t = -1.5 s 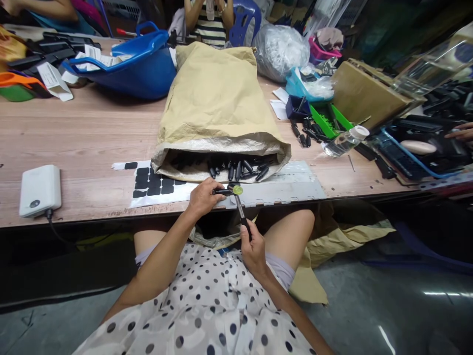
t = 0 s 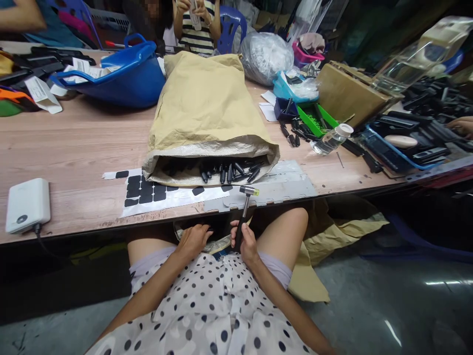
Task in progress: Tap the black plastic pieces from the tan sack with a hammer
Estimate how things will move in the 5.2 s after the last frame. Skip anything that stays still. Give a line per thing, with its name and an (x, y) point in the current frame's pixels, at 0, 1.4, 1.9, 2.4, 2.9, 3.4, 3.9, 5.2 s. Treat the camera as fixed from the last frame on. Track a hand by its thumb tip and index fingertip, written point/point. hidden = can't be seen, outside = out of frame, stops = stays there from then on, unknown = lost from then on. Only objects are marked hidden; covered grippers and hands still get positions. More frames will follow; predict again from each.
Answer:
small hammer with yellow tip: (244, 216) (244, 215) (236, 216) (230, 218) (247, 218) (246, 216) (245, 216) (238, 216)
black plastic piece: hidden (221, 196) (217, 195) (219, 194) (221, 197) (220, 228) hidden hidden
left hand: (209, 231)/(211, 230) (217, 198)/(218, 196) (217, 199)/(219, 196) (217, 198)/(219, 195) (216, 201)/(218, 197) (215, 230)/(217, 228) (208, 186)/(210, 189) (215, 198)/(217, 195)
right hand: (244, 222)/(232, 225) (242, 225)/(234, 226) (239, 231)/(234, 226) (234, 231)/(230, 227) (247, 224)/(237, 227) (245, 224)/(235, 227) (245, 224)/(234, 227) (238, 230)/(233, 226)

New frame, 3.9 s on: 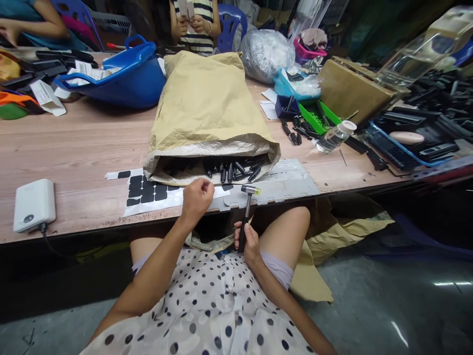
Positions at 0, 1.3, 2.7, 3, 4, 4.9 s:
small hammer with yellow tip: (246, 215) (239, 215) (248, 216) (247, 215) (247, 214) (236, 214)
black plastic piece: hidden (217, 195) (225, 206) (218, 228) hidden hidden
left hand: (209, 185)/(211, 189) (216, 198)/(218, 194) (218, 207)/(222, 207) (213, 230)/(216, 229) (177, 173)/(174, 171) (216, 197)/(217, 194)

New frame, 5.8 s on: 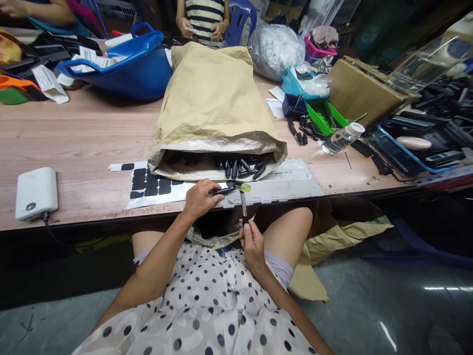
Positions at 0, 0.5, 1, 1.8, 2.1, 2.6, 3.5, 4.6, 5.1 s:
black plastic piece: hidden hidden hidden hidden (208, 181) (218, 192) (219, 191) (218, 226) hidden
left hand: (221, 195)/(221, 191) (220, 190)/(220, 192) (212, 226)/(212, 225) (190, 163)/(187, 165) (205, 184)/(205, 181) (217, 195)/(218, 192) (218, 195)/(219, 191) (216, 226)/(218, 224) (201, 187)/(203, 187)

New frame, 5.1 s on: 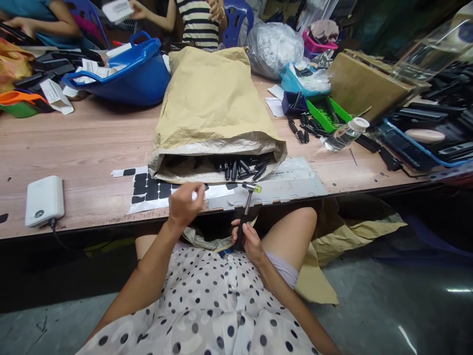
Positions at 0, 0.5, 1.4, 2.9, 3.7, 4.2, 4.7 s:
black plastic piece: hidden hidden (218, 193) (220, 208) hidden hidden hidden
black plastic piece: hidden hidden hidden hidden (226, 173) (220, 187) (219, 191)
left hand: (201, 190)/(203, 189) (180, 170)/(178, 169) (217, 196)/(217, 193) (218, 211)/(218, 210) (226, 178)/(223, 181) (216, 192)/(215, 191) (217, 196)/(218, 192)

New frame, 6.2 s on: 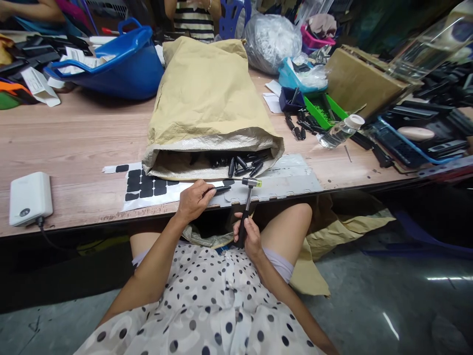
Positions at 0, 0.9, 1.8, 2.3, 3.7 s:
left hand: (214, 189)/(215, 190) (231, 215)/(231, 217) (216, 193)/(216, 190) (217, 193)/(218, 190) (217, 193)/(219, 188)

